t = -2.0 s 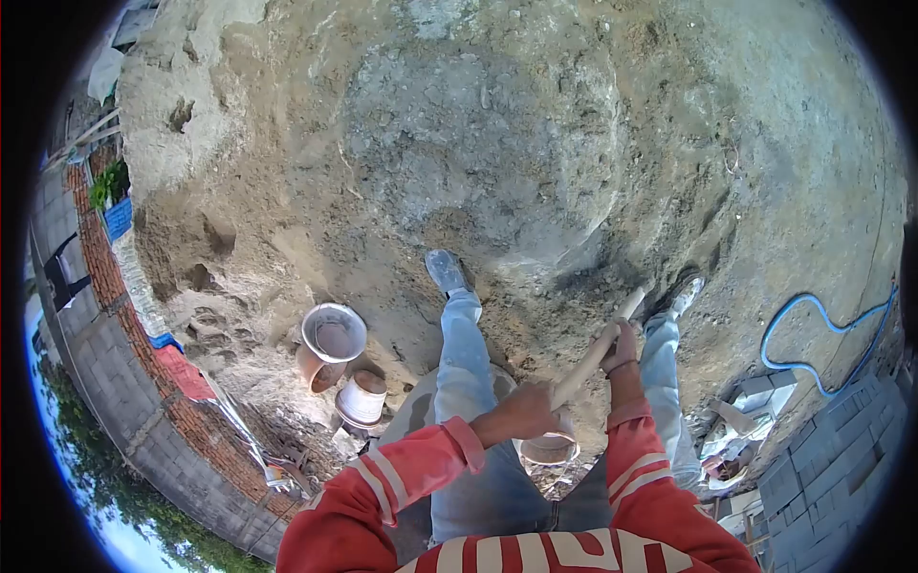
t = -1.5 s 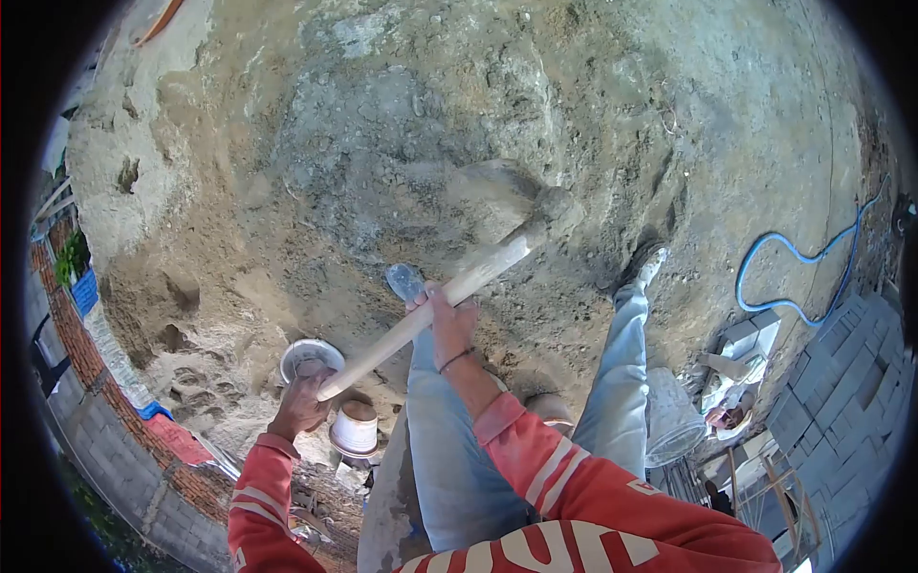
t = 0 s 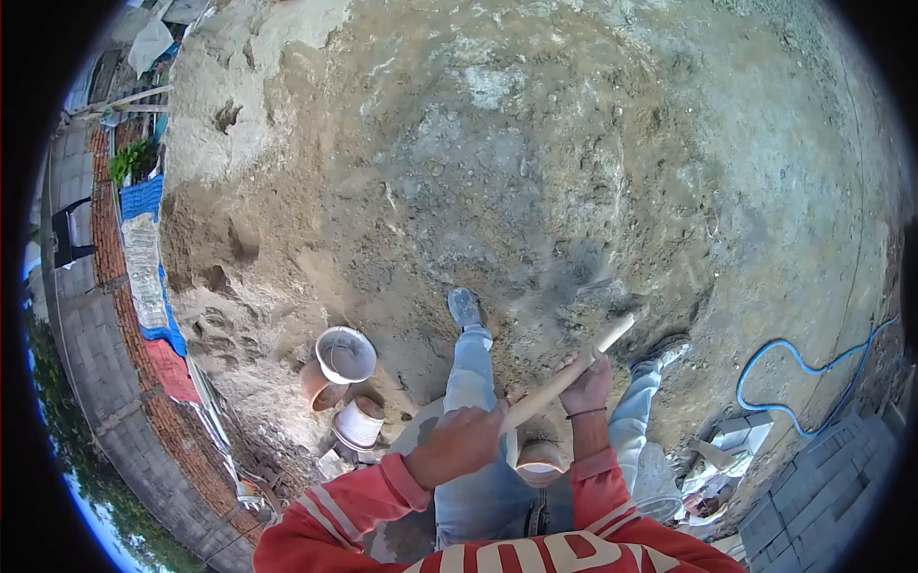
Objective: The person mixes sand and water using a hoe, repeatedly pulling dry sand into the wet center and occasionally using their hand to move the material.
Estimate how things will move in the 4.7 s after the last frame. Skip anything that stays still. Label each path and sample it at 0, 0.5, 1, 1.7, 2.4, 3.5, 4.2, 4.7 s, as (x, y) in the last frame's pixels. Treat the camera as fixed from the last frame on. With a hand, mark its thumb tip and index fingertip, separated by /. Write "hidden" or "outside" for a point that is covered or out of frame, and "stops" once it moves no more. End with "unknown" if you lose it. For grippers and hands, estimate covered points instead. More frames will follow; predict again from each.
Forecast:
hoe with wooden handle: (588, 355) (549, 286) (825, 112) (710, 206) (406, 367) (440, 317) (350, 302) (402, 315)
left hand: (496, 433)/(495, 408) (404, 366)/(409, 340) (776, 316)/(761, 284) (701, 321)/(686, 312) (410, 354)/(409, 355) (441, 296)/(446, 295) (363, 293)/(360, 298) (427, 317)/(405, 322)
right hand: (598, 343)/(584, 348) (504, 272)/(505, 282) (803, 134)/(808, 143) (721, 236)/(725, 229) (485, 408)/(491, 394) (577, 345)/(576, 330) (416, 333)/(416, 315) (453, 363)/(454, 349)

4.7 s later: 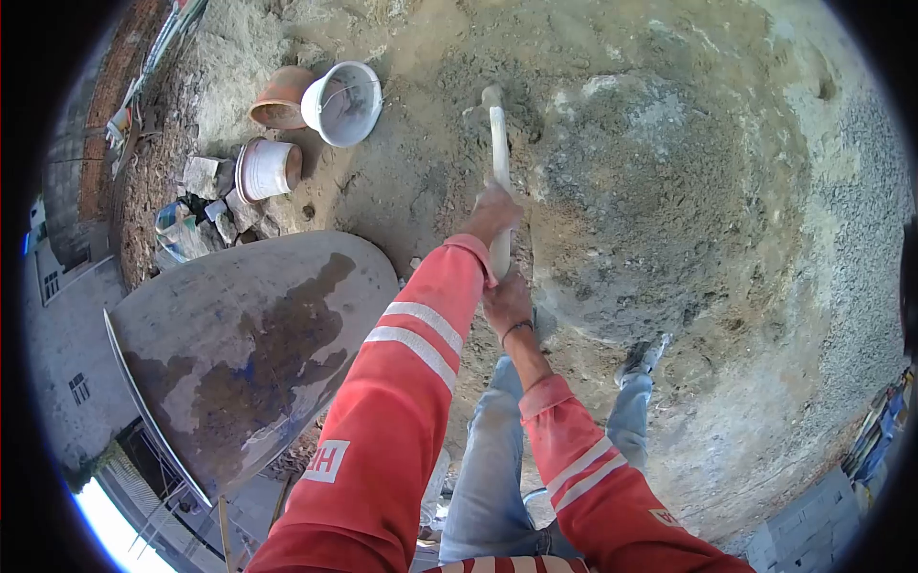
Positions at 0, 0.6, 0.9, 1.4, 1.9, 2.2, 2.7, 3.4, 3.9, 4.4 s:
hoe with wooden handle: (501, 172) (622, 271) (700, 319) (538, 64) (529, 134) (569, 147) (730, 259) (538, 70) (539, 176) (660, 248)
left hand: (512, 206)/(481, 174) (605, 236)/(603, 242) (728, 305)/(725, 307) (557, 78)/(547, 81) (541, 157)/(523, 145) (576, 167)/(563, 169) (750, 265)/(746, 267) (544, 88)/(524, 78) (543, 193)/(529, 185) (632, 221)/(629, 229)
right hand: (485, 279)/(502, 269) (680, 414)/(679, 402) (739, 429)/(746, 415) (537, 233)/(555, 214) (496, 228)/(505, 230) (575, 225)/(583, 238) (744, 436)/(746, 427) (509, 162)/(521, 157) (520, 279)/(532, 276) (708, 374)/(701, 374)

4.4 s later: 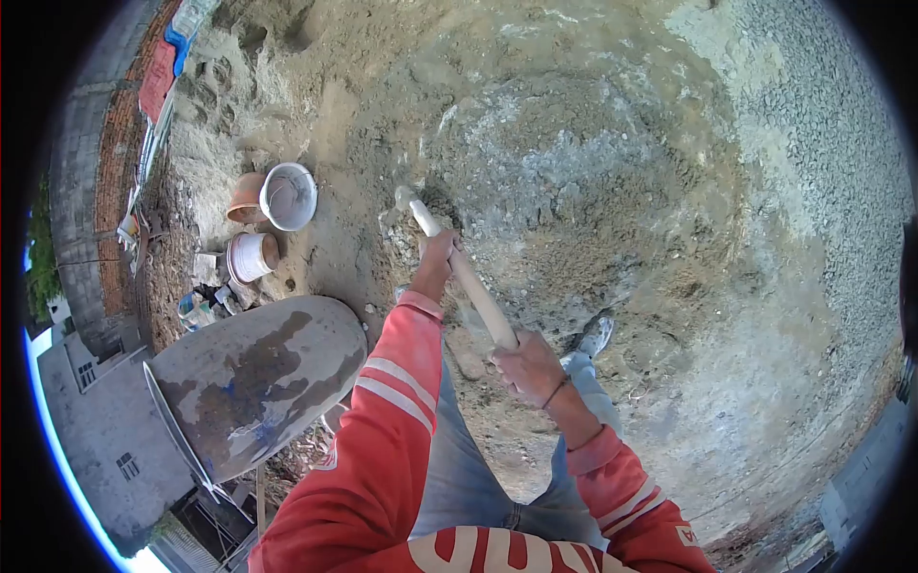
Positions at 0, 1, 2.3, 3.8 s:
hoe with wooden handle: (449, 248) (351, 201) (535, 306) (442, 329)
left hand: (460, 230)/(460, 238) (369, 200)/(356, 201) (551, 289)/(552, 294) (450, 295)/(452, 299)
right hand: (491, 349)/(498, 350) (357, 277)/(367, 267) (690, 417)/(696, 402) (571, 430)/(576, 410)

